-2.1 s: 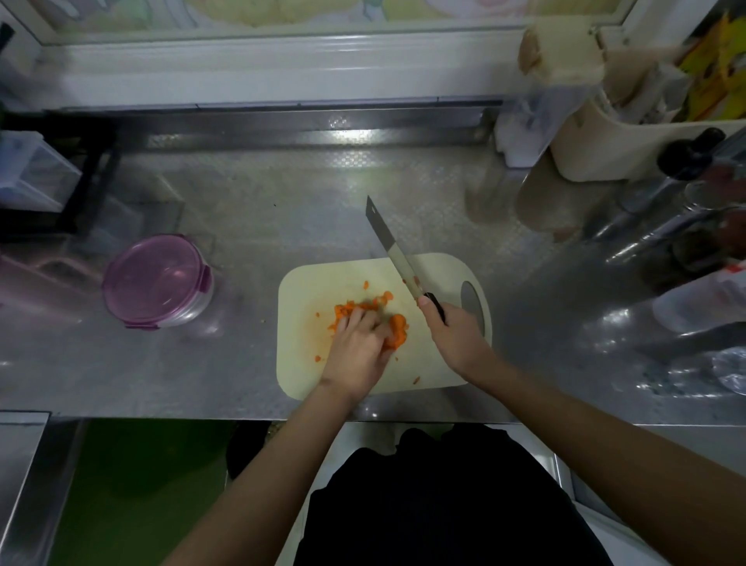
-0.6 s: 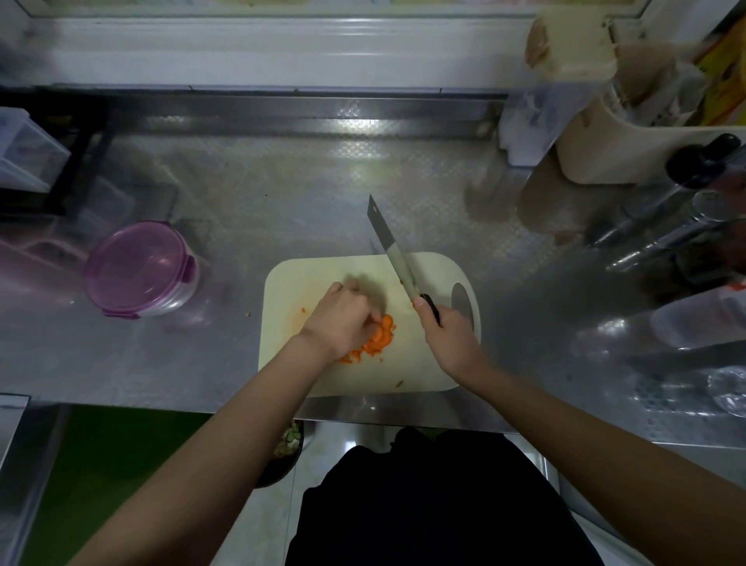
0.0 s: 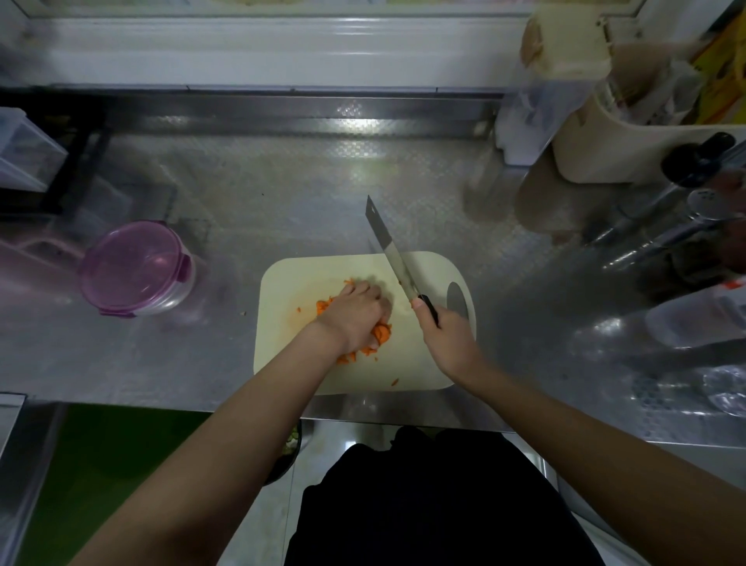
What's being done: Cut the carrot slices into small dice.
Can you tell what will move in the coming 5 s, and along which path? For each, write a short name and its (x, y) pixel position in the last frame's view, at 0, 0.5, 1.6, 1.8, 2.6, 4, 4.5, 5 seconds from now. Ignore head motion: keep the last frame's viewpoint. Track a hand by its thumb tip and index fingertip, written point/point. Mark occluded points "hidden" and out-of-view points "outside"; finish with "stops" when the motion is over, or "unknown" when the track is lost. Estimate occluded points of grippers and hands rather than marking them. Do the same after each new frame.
kitchen knife with black handle: (399, 265) (397, 268) (381, 276) (388, 275) (345, 286) (336, 307) stops
bunch of carrot slices: (380, 331) (378, 329) (378, 337) (378, 338) (276, 336) (324, 330) (329, 329) (332, 328)
pile of diced carrot: (353, 333) (349, 334) (310, 332) (310, 332) (310, 332) (366, 311) stops
left hand: (380, 339)/(386, 313) (383, 330)/(388, 321) (368, 325)/(371, 315) (371, 329)/(370, 315) (288, 339)/(276, 338) (338, 336)/(318, 331) (325, 336)/(324, 329) (322, 317)/(323, 323)
right hand: (415, 298)/(416, 332) (413, 299)/(415, 334) (397, 307)/(402, 347) (405, 307)/(407, 345) (367, 320)/(384, 359) (359, 329)/(367, 362) (350, 336)/(366, 368) (350, 334)/(364, 363)

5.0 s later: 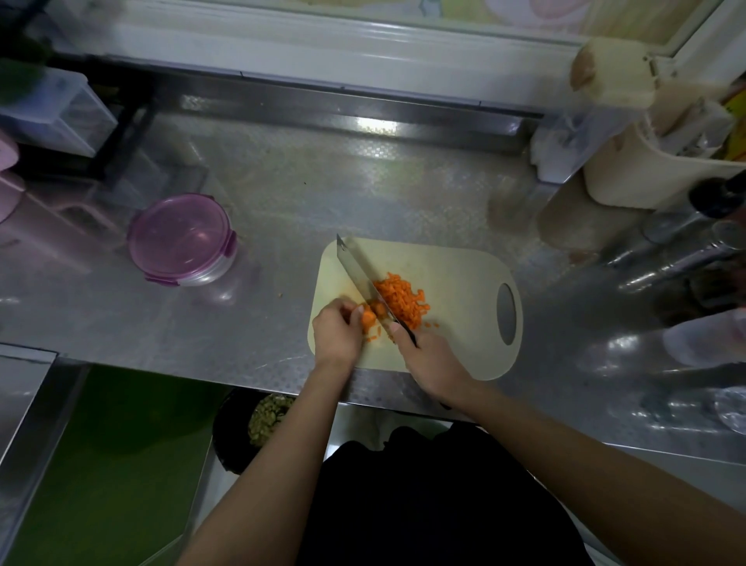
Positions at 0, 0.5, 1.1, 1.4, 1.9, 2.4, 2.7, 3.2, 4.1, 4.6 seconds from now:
kitchen knife with black handle: (373, 294) (371, 294) (360, 292) (355, 293) (364, 286) (364, 297) (360, 295) (352, 287) (359, 295) (350, 288)
right hand: (391, 321)/(400, 351) (389, 322)/(405, 353) (382, 322)/(399, 353) (372, 323)/(390, 355) (387, 319)/(396, 344) (388, 326)/(397, 358) (384, 323)/(391, 354) (373, 317)/(389, 351) (383, 324)/(400, 359) (371, 320)/(389, 352)

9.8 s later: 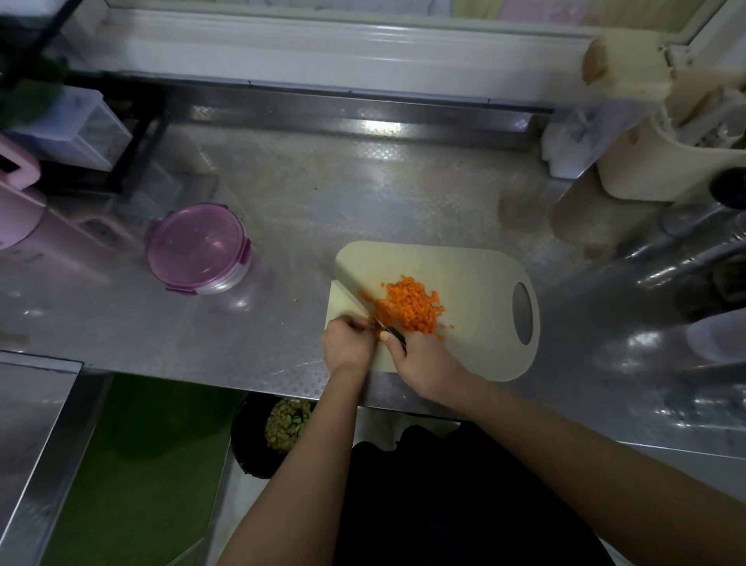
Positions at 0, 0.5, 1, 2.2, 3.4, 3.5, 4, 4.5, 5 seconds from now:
kitchen knife with black handle: (360, 306) (360, 290) (368, 307) (372, 291) (398, 282) (397, 281) (400, 278) (376, 310) (363, 364)
left hand: (364, 326)/(368, 324) (365, 328)/(372, 327) (372, 334)/(375, 336) (346, 330)/(355, 323) (380, 339)/(390, 296) (381, 339)/(393, 299) (391, 330)/(395, 301) (309, 284)/(313, 280) (394, 331)/(397, 325)
right hand: (382, 329)/(401, 359) (384, 315)/(403, 347) (396, 334)/(416, 366) (400, 324)/(422, 352) (417, 319)/(425, 349) (416, 319)/(424, 350) (417, 317)/(422, 348) (407, 341)/(426, 349) (406, 388)/(411, 364)

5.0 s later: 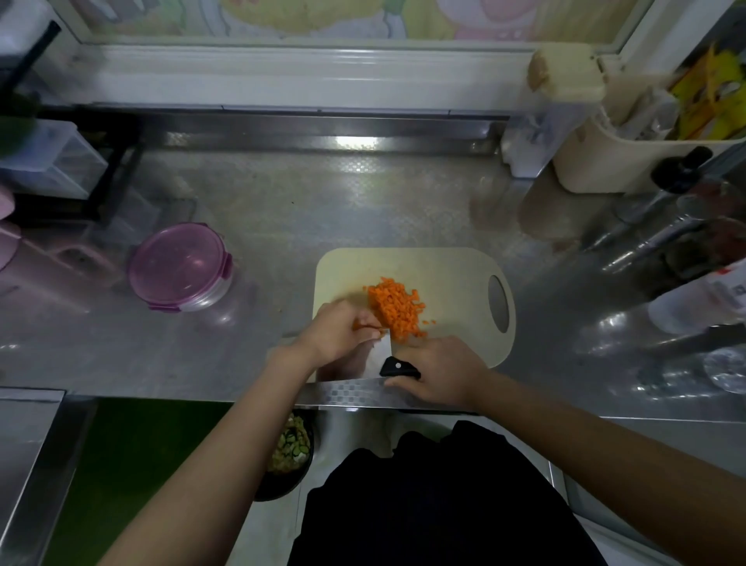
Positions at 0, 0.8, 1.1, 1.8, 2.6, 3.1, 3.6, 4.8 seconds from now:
kitchen knife with black handle: (350, 363) (385, 273) (384, 273) (387, 278) (372, 301) (361, 299) (361, 291) (353, 297)
left hand: (378, 330)/(380, 325) (365, 313)/(367, 305) (376, 321)/(382, 320) (374, 325)/(374, 311) (364, 329)/(364, 320) (361, 329)/(366, 327) (363, 332)/(365, 329) (355, 327)/(355, 325)
right hand: (392, 381)/(397, 360) (400, 303)/(406, 334) (398, 305)/(408, 335) (402, 310)/(405, 339) (393, 328)/(400, 358) (383, 326)/(399, 355) (384, 316)/(386, 341) (377, 324)/(396, 352)

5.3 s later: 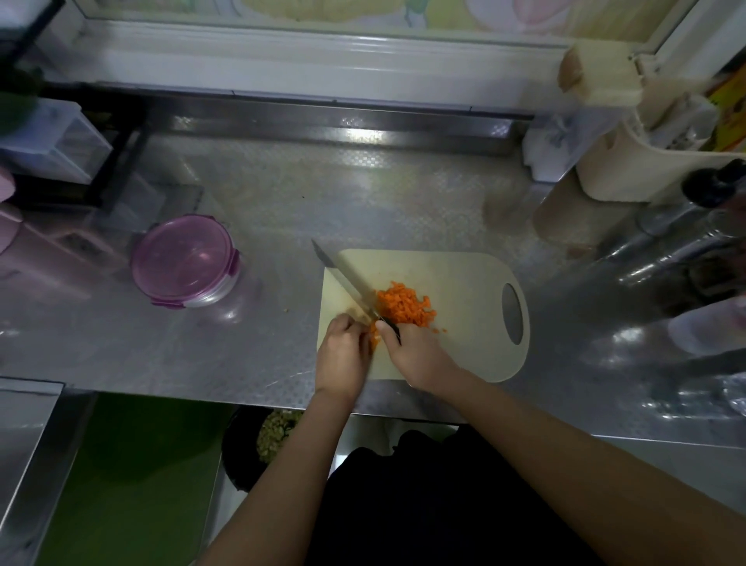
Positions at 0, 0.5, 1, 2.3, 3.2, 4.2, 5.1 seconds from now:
kitchen knife with black handle: (354, 293) (367, 301) (360, 309) (361, 315) (364, 301) (352, 319) (368, 304)
left hand: (364, 336)/(366, 333) (358, 334)/(362, 324) (357, 336)/(360, 331) (363, 348)/(357, 337) (363, 344)/(363, 339) (359, 354)/(357, 347) (364, 359)/(358, 340)
right hand: (379, 321)/(397, 350) (392, 330)/(412, 363) (386, 338)/(405, 371) (388, 343)/(400, 374) (388, 328)/(408, 360) (377, 347)/(389, 377) (391, 331)/(404, 365)

